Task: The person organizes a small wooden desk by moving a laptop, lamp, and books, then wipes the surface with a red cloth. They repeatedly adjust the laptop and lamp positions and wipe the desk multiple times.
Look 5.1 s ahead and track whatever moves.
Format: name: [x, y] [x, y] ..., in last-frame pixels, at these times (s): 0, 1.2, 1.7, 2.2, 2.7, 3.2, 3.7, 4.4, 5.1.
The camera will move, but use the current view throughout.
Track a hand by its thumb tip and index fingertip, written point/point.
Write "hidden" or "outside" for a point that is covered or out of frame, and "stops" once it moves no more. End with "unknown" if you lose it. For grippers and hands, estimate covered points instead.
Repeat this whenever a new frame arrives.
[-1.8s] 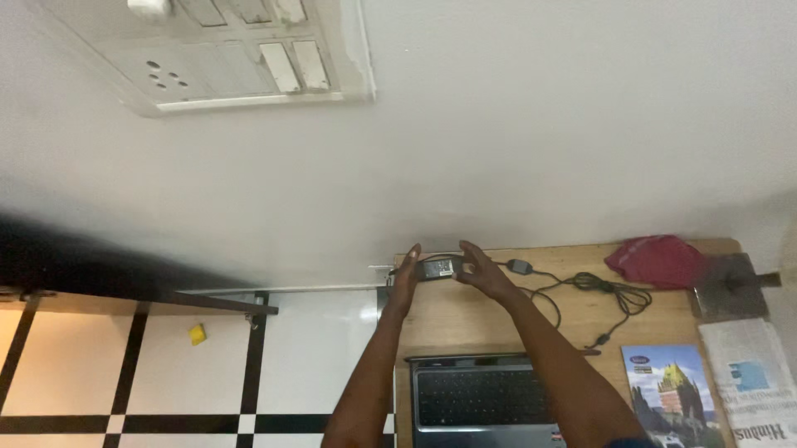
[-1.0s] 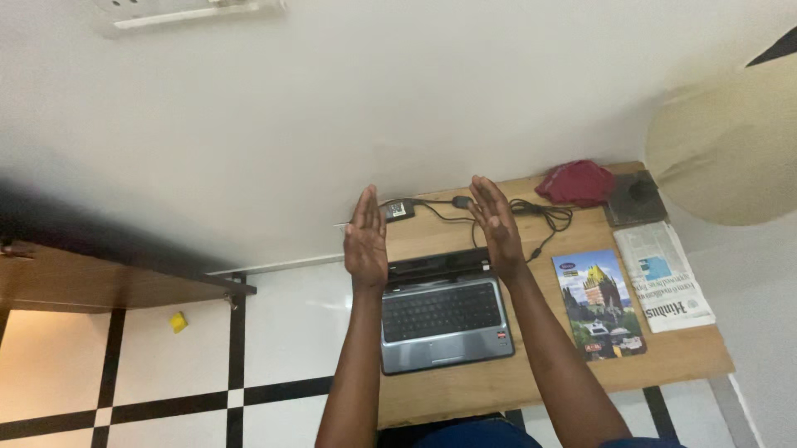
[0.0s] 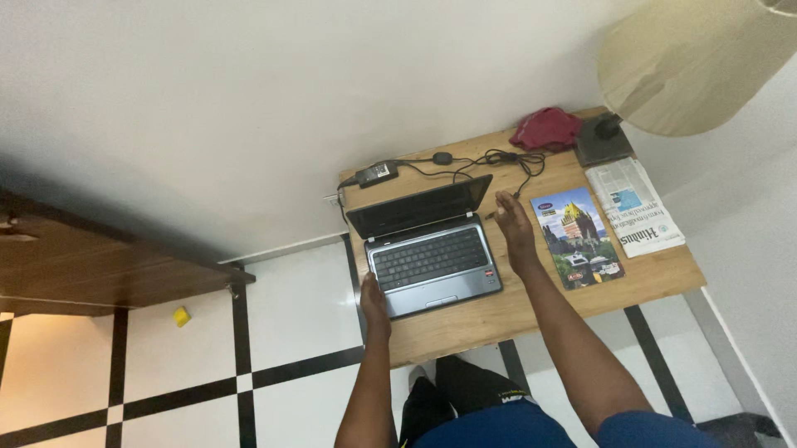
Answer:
left hand: [366, 278]/[370, 270] [369, 210]/[354, 205] [365, 219]/[354, 213] [394, 258]/[389, 252] [416, 301]/[404, 285] [419, 302]/[406, 288] [415, 314]/[413, 309] [395, 314]/[375, 309] [387, 304]/[374, 306]
right hand: [503, 212]/[502, 194] [485, 186]/[493, 169] [488, 184]/[493, 170] [491, 175]/[496, 168] [482, 175]/[487, 170] [483, 172]/[487, 167] [482, 201]/[495, 186] [475, 289]/[490, 265] [474, 278]/[481, 272]

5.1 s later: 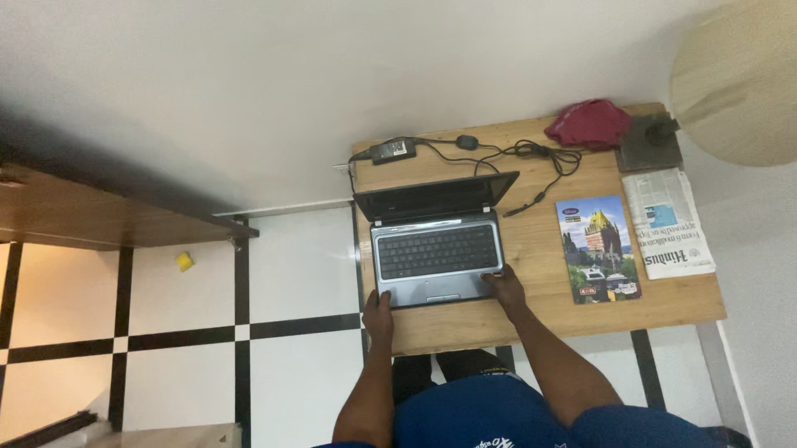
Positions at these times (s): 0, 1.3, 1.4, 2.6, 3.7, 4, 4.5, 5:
open grey laptop: [436, 241] [428, 222] stops
notebook with castle picture cover: [598, 249] [598, 249] [598, 249] [598, 249] [611, 245] [599, 240] [595, 229] [598, 224]
left hand: [387, 290]/[374, 288] [388, 267]/[381, 248] [392, 266]/[386, 245] [588, 264]/[573, 239] [602, 288]/[579, 273] [603, 281]/[580, 272] [605, 268]/[583, 257] [598, 272]/[577, 265]
right hand: [483, 274]/[492, 267] [480, 260]/[497, 235] [481, 259]/[497, 232] [657, 275]/[664, 247] [649, 298]/[645, 272] [632, 298]/[631, 278] [638, 293]/[632, 272] [621, 298]/[626, 267]

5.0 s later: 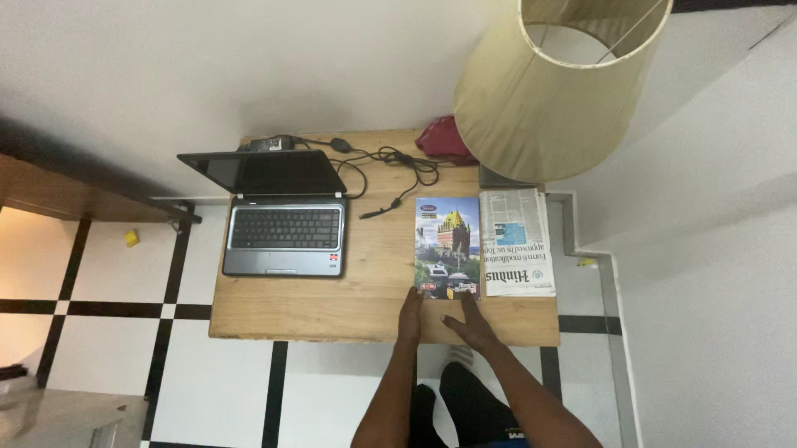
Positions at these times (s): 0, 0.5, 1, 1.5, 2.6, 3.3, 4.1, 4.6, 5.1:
left hand: [421, 290]/[417, 284] [395, 292]/[395, 279] [303, 323]/[307, 297] [208, 389]/[215, 355] [124, 336]/[142, 311] [168, 270]/[186, 256] [118, 237]/[143, 226] [116, 233]/[144, 223] [101, 255]/[131, 240]
right hand: [443, 319]/[464, 292] [466, 299]/[475, 273] [419, 294]/[424, 259] [326, 334]/[333, 295] [221, 283]/[237, 255] [219, 249]/[243, 230] [186, 236]/[221, 221] [168, 244]/[209, 223] [153, 269]/[195, 242]

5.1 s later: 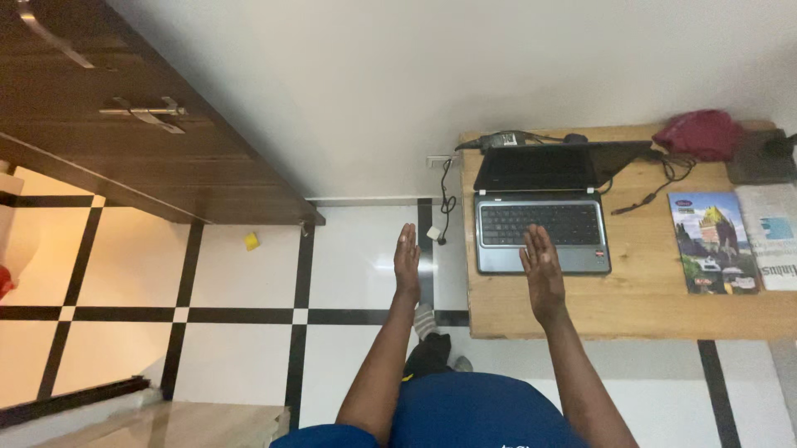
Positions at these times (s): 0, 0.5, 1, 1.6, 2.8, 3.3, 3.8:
open grey laptop: [542, 212] [542, 212] [542, 212] [542, 212] [530, 229] stops
left hand: [402, 238]/[407, 224] [415, 280]/[422, 262] [435, 271]/[442, 254] [478, 237]/[477, 225] [466, 268]/[461, 259] stops
right hand: [544, 254]/[541, 227] [539, 305]/[531, 274] [578, 306]/[570, 275] [633, 265]/[629, 242] [602, 256]/[599, 250] stops

